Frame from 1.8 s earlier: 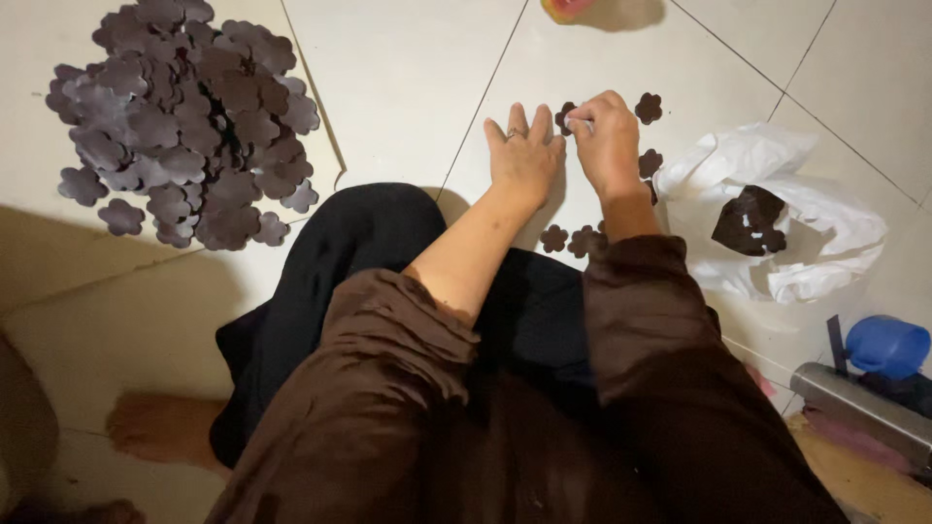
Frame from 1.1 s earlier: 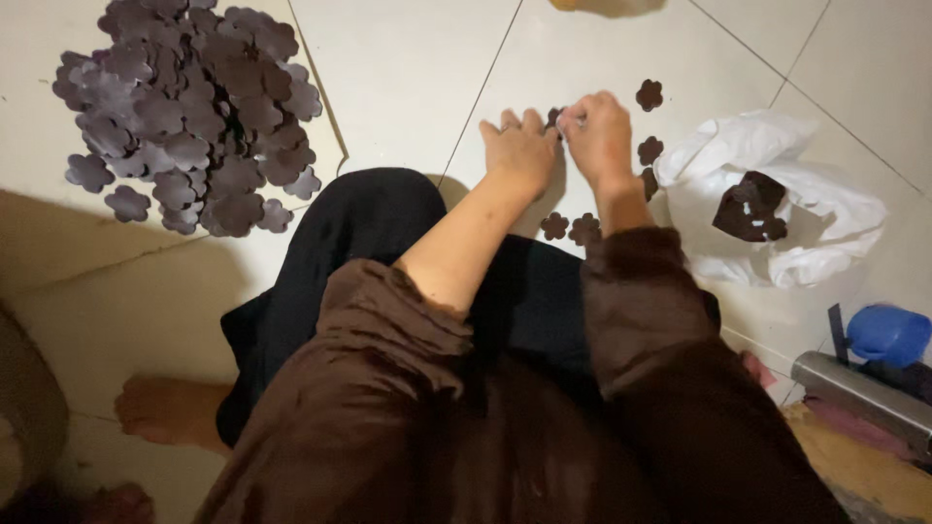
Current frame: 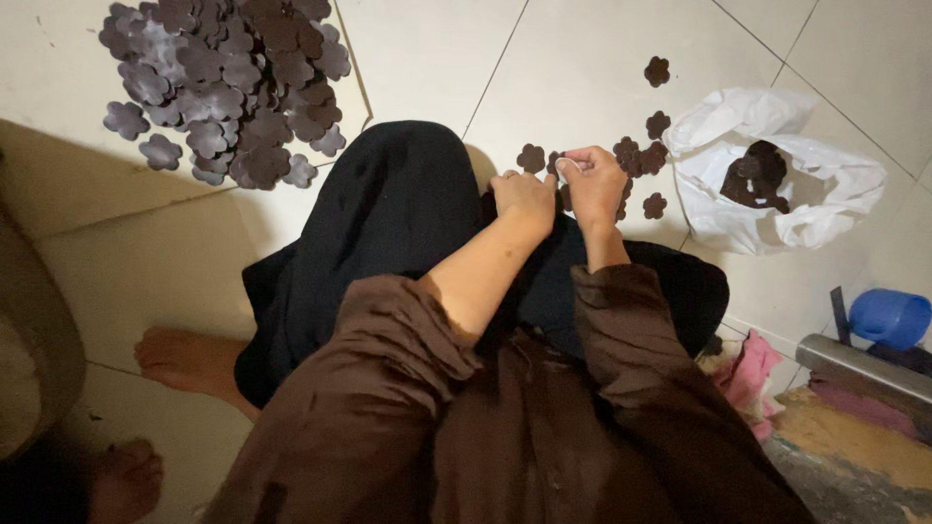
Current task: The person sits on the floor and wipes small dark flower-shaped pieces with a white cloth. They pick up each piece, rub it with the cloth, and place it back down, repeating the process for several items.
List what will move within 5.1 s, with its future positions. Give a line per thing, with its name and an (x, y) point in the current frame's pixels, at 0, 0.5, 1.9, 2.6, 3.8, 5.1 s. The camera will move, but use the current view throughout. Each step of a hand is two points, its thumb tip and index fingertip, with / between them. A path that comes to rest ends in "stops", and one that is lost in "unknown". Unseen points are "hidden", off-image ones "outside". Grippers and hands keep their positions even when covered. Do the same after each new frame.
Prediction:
small white cloth: (574, 162) (569, 151) (558, 157) (567, 158) (591, 152) (585, 167)
left hand: (541, 202)/(544, 181) (539, 196)/(539, 176) (541, 198)/(540, 174) (540, 202)/(541, 164) (536, 198)/(539, 161) (565, 142)/(546, 109)
right hand: (560, 160)/(568, 154) (559, 147)/(562, 143) (555, 153)/(557, 148) (565, 159)/(565, 156) (578, 152)/(582, 150) (570, 158)/(574, 154)

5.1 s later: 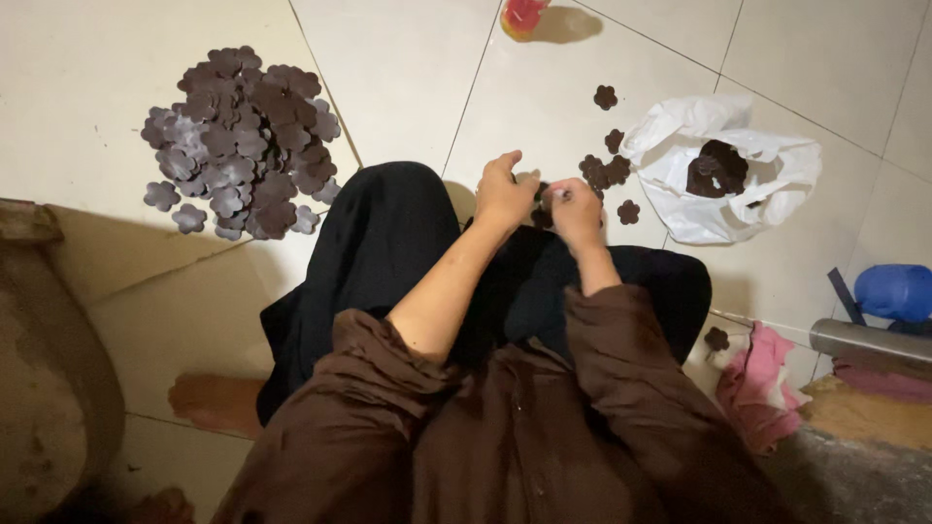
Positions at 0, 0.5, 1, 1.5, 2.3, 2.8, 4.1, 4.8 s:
small white cloth: (562, 195) (585, 209) (575, 235) (598, 214) (586, 222) (559, 224) (499, 83) (533, 183)
dark flower-shaped piece: (540, 194) (554, 212) (556, 231) (559, 225) (557, 234) (546, 228) (503, 173) (522, 189)
left hand: (537, 175)/(517, 151) (545, 204)/(558, 198) (548, 223)/(564, 210) (547, 222)/(563, 208) (544, 231)/(561, 217) (543, 231)/(557, 214) (494, 170)/(502, 158) (517, 194)/(525, 168)
right hand: (547, 190)/(550, 186) (596, 215)/(591, 187) (561, 215)/(568, 215) (611, 210)/(611, 187) (601, 206)/(583, 199) (565, 211)/(553, 206) (494, 73)/(495, 75) (536, 191)/(535, 171)

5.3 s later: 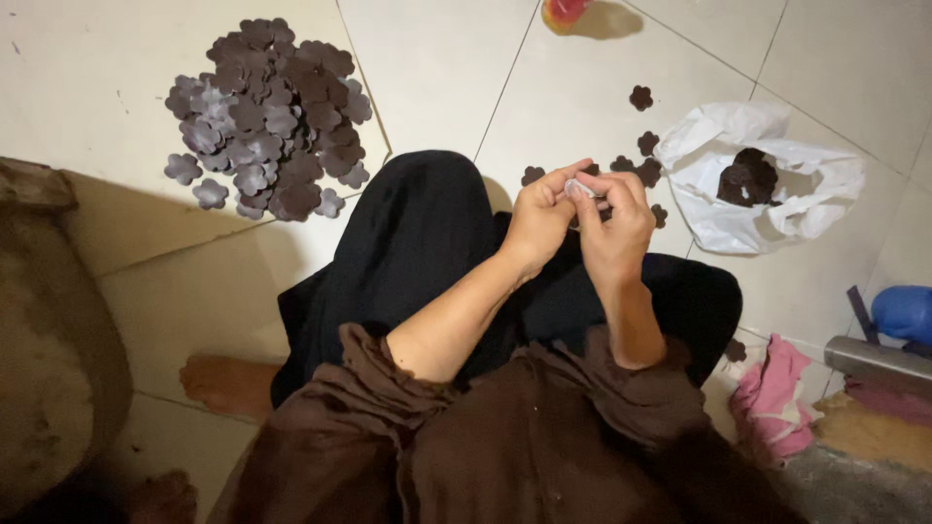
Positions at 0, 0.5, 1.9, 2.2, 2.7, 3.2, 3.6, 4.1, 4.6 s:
small white cloth: (578, 189) (607, 169) (635, 178) (596, 210) (608, 186) (633, 185) (620, 183) (610, 189) (611, 192)
dark flower-shaped piece: (574, 199) (600, 190) (613, 186) (606, 187) (594, 189) (603, 191) (602, 201) (590, 188) (593, 191)
left hand: (580, 195)/(591, 163) (595, 204)/(600, 165) (593, 227)/(604, 163) (583, 190)/(596, 154) (593, 194)/(606, 170) (592, 195)/(605, 174) (592, 199)/(605, 177) (582, 195)/(593, 174) (584, 195)/(595, 176)
right hand: (578, 184)/(586, 174) (610, 165)/(617, 172) (619, 163)/(628, 172) (579, 196)/(588, 200) (606, 182)/(613, 181) (646, 180)/(646, 178) (623, 170)/(629, 174) (610, 185)/(619, 189) (613, 184)/(619, 179)

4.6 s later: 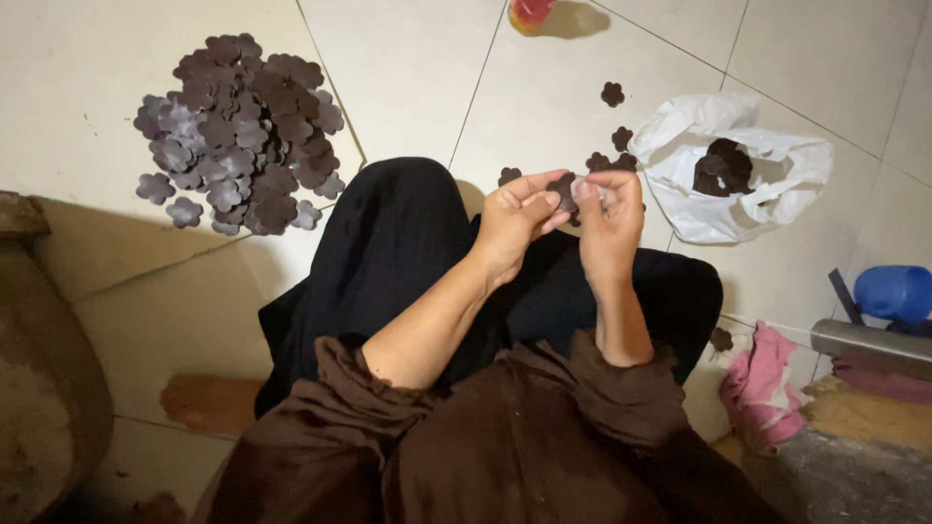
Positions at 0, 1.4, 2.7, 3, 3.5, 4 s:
small white cloth: (582, 191) (586, 210) (597, 189) (611, 193) (587, 186) (574, 200)
dark flower-shaped piece: (565, 191) hidden (586, 209) (572, 194) (570, 201) (560, 187)
left hand: (556, 195)/(566, 176) (565, 215)/(573, 141) (572, 211)/(570, 134) (560, 195)/(528, 127) (562, 203)/(546, 141) (548, 195)/(531, 147)
right hand: (584, 182)/(590, 177) (577, 203)/(570, 194) (593, 188)/(582, 166) (626, 180)/(616, 149) (582, 177)/(568, 162) (571, 187)/(572, 158)

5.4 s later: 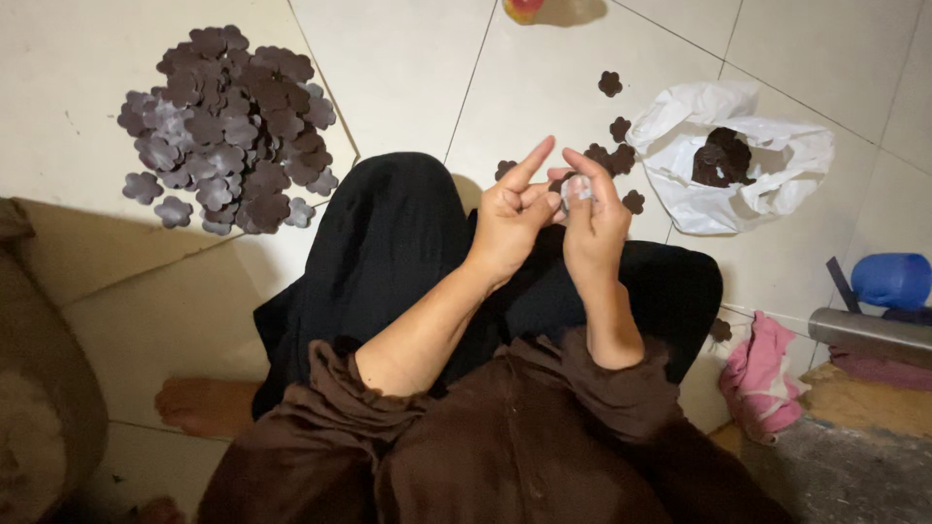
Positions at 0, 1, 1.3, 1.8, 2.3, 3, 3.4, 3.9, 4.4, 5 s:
small white cloth: (577, 191) (599, 189) (595, 204) (601, 201) (590, 195) (576, 199) (559, 200) (524, 210) (545, 217) (513, 244)
dark flower-shaped piece: (562, 189) (565, 179) (566, 180) (558, 191) (565, 197) (551, 202) (532, 207) (528, 198) (529, 203) (524, 205)
left hand: (559, 196)/(553, 137) (558, 186)/(553, 134) (556, 191)/(558, 159) (554, 189)/(557, 180) (567, 200)/(571, 186) (548, 178)/(558, 149) (531, 170)/(565, 129) (487, 145)/(553, 124) (464, 143)/(548, 118) (460, 148)/(532, 122)
right hand: (575, 179)/(568, 154) (614, 167)/(594, 154) (582, 200)/(580, 178) (604, 188)/(597, 168) (580, 198)/(577, 183) (577, 197)/(578, 185) (564, 213)/(564, 192) (527, 217)/(524, 204) (552, 219)/(557, 194) (520, 250)/(525, 242)

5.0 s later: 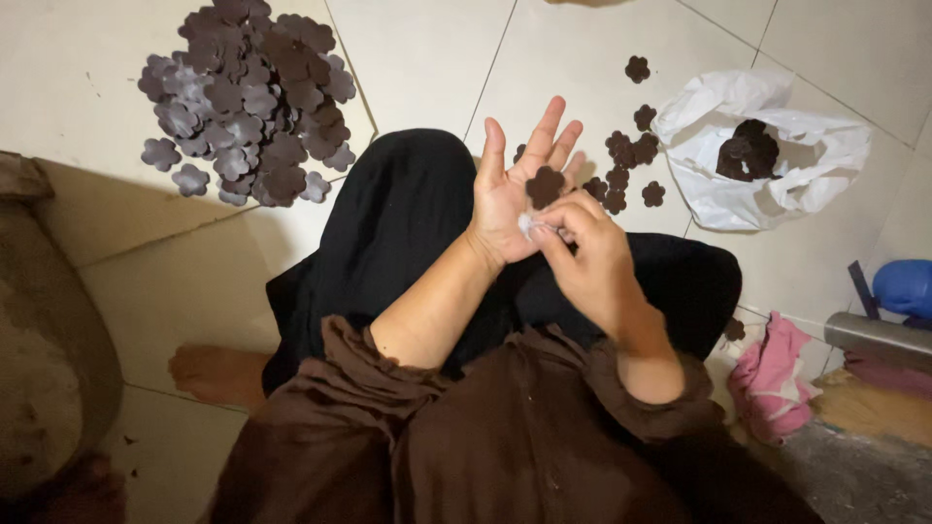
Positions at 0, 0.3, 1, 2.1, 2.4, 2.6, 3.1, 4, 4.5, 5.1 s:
small white cloth: (532, 226) (564, 186) (574, 220) (534, 181) (526, 183) (537, 181) (535, 186) (605, 149) (590, 158) (581, 146)
dark flower-shaped piece: (545, 186) (554, 186) (548, 189) hidden hidden hidden hidden (589, 133) (574, 155) (571, 161)
left hand: (482, 123)/(558, 101) (487, 118)/(572, 98) (481, 118)/(579, 99) (485, 115)/(553, 100) (474, 113)/(541, 92) (479, 110)/(544, 86) (487, 109)/(555, 88) (596, 82)/(589, 57) (568, 188)/(570, 163) (563, 197)/(570, 163)
right hand: (539, 232)/(544, 224) (585, 189)/(580, 174) (588, 217)/(581, 209) (535, 188)/(545, 189) (528, 195)/(536, 191) (539, 188)/(544, 180) (540, 190)/(547, 187) (610, 138)/(609, 139) (587, 158)/(596, 152) (585, 153)/(584, 143)

